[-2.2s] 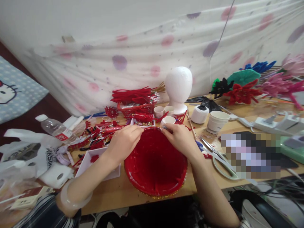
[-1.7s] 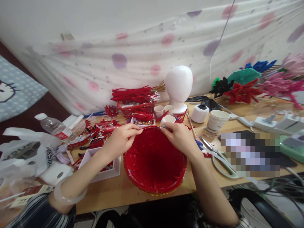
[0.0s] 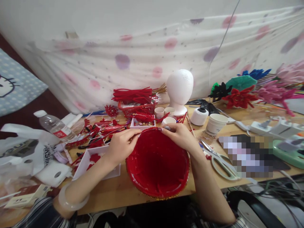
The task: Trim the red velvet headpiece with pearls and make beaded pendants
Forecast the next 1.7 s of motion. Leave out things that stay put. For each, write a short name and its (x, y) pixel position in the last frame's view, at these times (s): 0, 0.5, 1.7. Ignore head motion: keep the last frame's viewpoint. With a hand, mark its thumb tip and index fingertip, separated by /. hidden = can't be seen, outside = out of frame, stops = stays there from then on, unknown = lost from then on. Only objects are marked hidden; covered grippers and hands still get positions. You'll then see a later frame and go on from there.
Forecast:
red velvet headpiece with pearl trim: (158, 163) (154, 167) (129, 112)
short thin wire: (152, 128) (147, 133) (99, 170)
left hand: (138, 134)/(143, 133) (132, 133)/(134, 136) (85, 189)/(95, 175)
right hand: (160, 129)/(161, 136) (163, 136)/(153, 133) (132, 125)/(120, 121)

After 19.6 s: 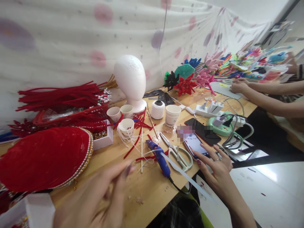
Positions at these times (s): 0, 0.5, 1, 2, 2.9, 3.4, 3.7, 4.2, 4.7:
short thin wire: (146, 154) hidden hidden hidden hidden hidden (162, 124) hidden hidden
left hand: (129, 165)/(136, 155) (181, 131)/(180, 137) (181, 129)/(181, 135) (179, 129)/(178, 134) (177, 128)/(177, 134) (167, 127)/(169, 130) (158, 134)/(161, 137) (180, 132)/(179, 137) (181, 131)/(180, 136)

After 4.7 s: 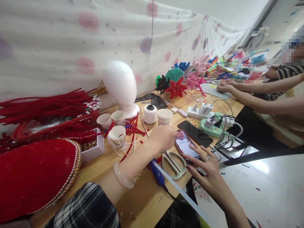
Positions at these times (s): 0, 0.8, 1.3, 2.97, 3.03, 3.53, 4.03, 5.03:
left hand: (172, 136)/(172, 141) (174, 134)/(174, 138) (177, 132)/(177, 136) outside outside outside outside outside

